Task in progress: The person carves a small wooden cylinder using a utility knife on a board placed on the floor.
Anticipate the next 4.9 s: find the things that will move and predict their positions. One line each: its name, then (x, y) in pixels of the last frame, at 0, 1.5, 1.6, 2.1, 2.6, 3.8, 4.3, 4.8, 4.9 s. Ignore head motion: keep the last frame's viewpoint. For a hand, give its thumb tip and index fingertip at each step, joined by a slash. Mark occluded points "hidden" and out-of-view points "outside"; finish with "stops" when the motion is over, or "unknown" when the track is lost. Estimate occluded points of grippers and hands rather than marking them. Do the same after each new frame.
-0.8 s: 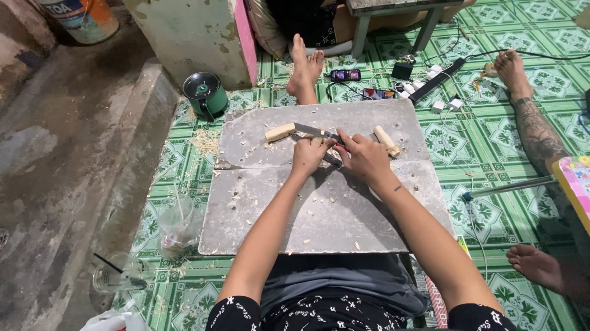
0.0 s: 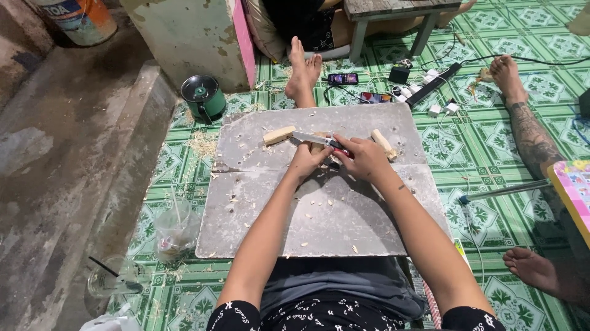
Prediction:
utility knife with red and black handle: (323, 141) (327, 131) (329, 129) (321, 140) (323, 137) (322, 139) (328, 132) (322, 140) (322, 140)
left hand: (338, 145)/(328, 139) (328, 137)/(318, 146) (332, 139)/(320, 145) (335, 144)/(324, 142) (329, 144)/(318, 148) (336, 142)/(323, 149) (326, 138)/(320, 139) (334, 143)/(328, 136) (335, 143)/(326, 140)

